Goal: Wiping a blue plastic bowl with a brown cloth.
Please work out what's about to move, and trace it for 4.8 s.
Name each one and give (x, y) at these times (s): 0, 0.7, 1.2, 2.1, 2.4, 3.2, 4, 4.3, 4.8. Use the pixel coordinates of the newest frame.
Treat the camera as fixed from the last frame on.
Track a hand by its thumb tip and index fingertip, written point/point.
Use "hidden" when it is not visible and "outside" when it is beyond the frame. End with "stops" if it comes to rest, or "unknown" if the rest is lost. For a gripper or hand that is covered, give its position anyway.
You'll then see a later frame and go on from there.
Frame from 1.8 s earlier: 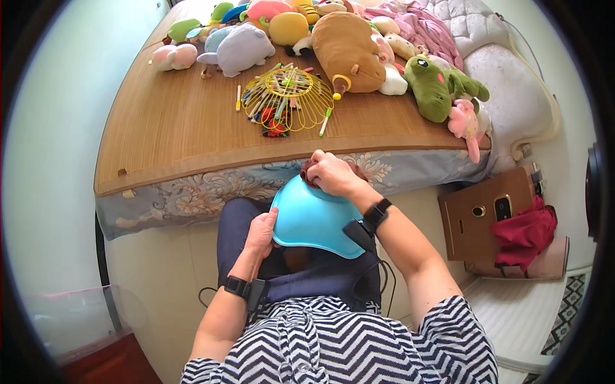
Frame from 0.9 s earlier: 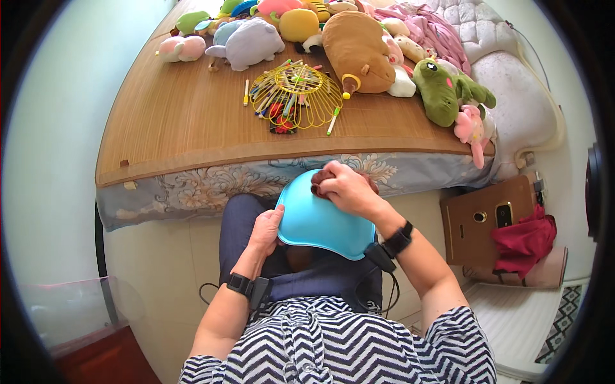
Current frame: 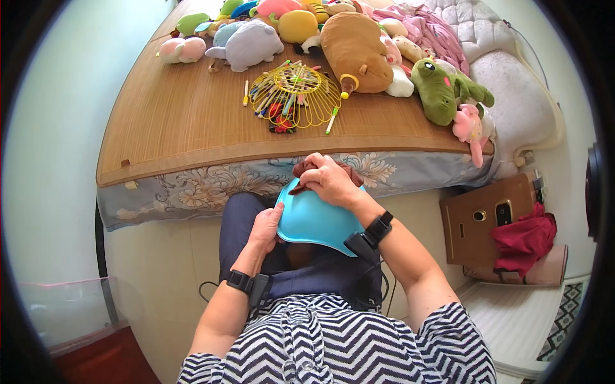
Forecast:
blue plastic bowl: (322, 212) (324, 210) (325, 207) (327, 208) (324, 208) (333, 220) (329, 178) (305, 176) (306, 184)
brown cloth: (338, 171) (359, 209) (341, 219) (369, 239) (375, 210) (396, 209) (385, 196) (359, 201) (369, 166)
left hand: (280, 201)/(288, 214) (281, 199)/(289, 214) (278, 197)/(289, 210) (279, 200)/(289, 212) (276, 199)/(287, 211) (276, 213)/(289, 211) (246, 196)/(272, 193) (260, 200)/(280, 195) (265, 202)/(281, 199)
right hand: (306, 184)/(304, 183) (357, 226)/(355, 221) (305, 245)/(303, 238) (365, 252)/(364, 248) (370, 221)/(369, 221) (404, 188)/(403, 178) (389, 179)/(389, 166) (363, 182)/(363, 169) (329, 188)/(339, 166)

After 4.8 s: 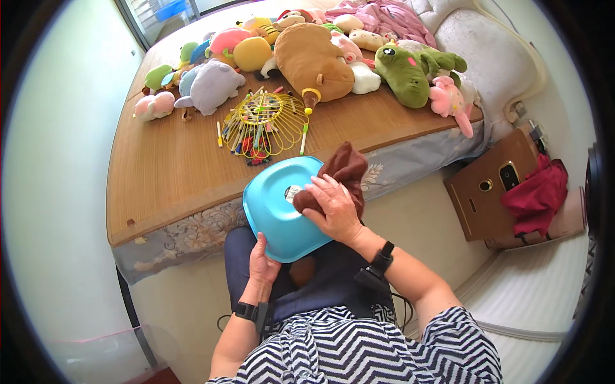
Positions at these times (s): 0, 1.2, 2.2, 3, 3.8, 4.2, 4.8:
brown cloth: (342, 177) (319, 166) (316, 159) (306, 153) (314, 164) (335, 170) (342, 182)
right hand: (308, 208)/(311, 185) (316, 174)/(317, 158) (315, 167)/(317, 153) (305, 160)/(305, 148) (317, 169)/(315, 157) (335, 175)/(335, 162) (343, 186)/(341, 178)

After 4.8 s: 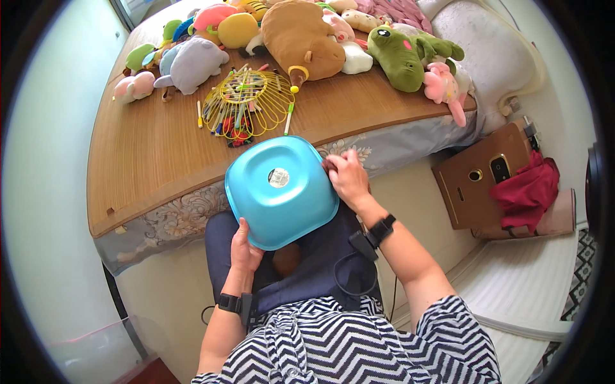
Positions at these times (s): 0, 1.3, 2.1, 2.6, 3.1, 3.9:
brown cloth: (330, 165) (364, 218) (379, 209) (378, 215) (370, 221) (368, 223)
right hand: (330, 170)/(328, 162) (348, 201)/(348, 196) (343, 204)/(344, 199) (340, 220)/(342, 216) (335, 232)/(327, 225) (331, 231)/(328, 227)

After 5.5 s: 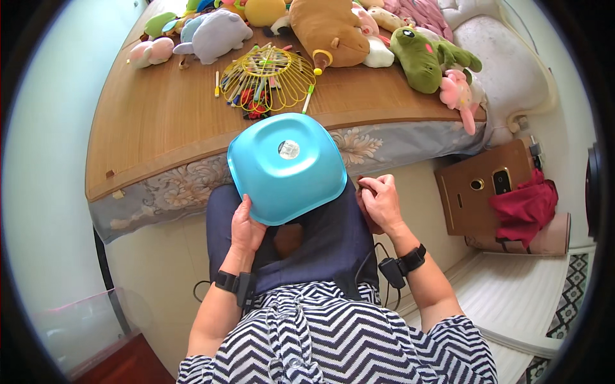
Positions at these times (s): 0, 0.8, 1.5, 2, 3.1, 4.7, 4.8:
blue plastic bowl: (286, 168) (291, 164) (290, 162) (288, 167) (300, 177) (290, 166) (290, 165)
brown cloth: (366, 208) (349, 210) (334, 200) (354, 203) (359, 175) (365, 157) (364, 155)
left hand: (245, 194)/(261, 186) (258, 197)/(273, 189) (258, 194)/(270, 186) (243, 192)/(262, 183) (245, 190)/(261, 184) (265, 193)/(279, 190) (265, 193)/(279, 190)
right hand: (364, 190)/(362, 184) (299, 231)/(298, 227) (339, 200)/(339, 196) (355, 180)/(353, 171) (354, 153)/(347, 147) (325, 132)/(329, 129) (325, 129)/(329, 125)

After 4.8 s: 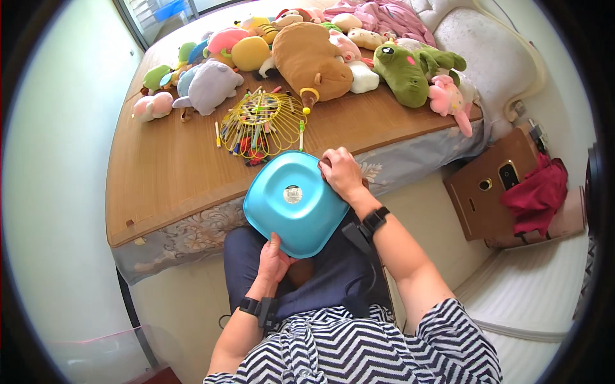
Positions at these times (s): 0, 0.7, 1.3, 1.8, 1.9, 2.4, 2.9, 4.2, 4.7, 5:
brown cloth: (363, 183) (319, 170) (339, 168) (304, 175) (309, 170) (327, 178) (345, 192) (361, 200) (356, 224) (354, 212)
right hand: (323, 165)/(326, 161) (314, 164)/(316, 158) (286, 154)/(291, 153) (262, 214)/(264, 210) (260, 196)/(264, 194) (318, 163)/(325, 159) (308, 212)/(313, 209) (356, 169)/(355, 168) (349, 189)/(354, 187) (345, 178)/(346, 174)

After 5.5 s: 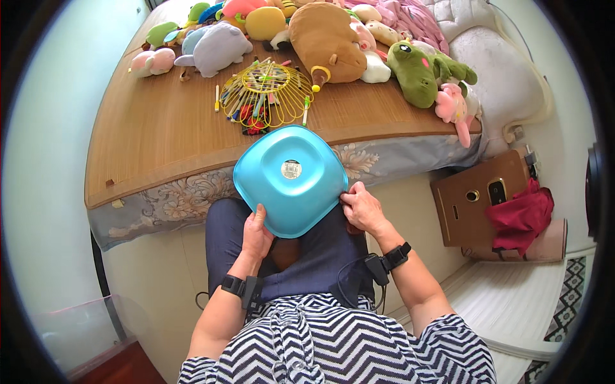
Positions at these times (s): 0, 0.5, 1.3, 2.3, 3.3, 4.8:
brown cloth: (353, 226) (355, 218) (357, 216) (351, 198) (355, 210) (354, 214)
right hand: (345, 206)/(343, 201) (347, 191)/(347, 187) (347, 191)/(349, 187) (344, 166)/(348, 165) (348, 174)/(347, 175) (346, 187)/(343, 181)

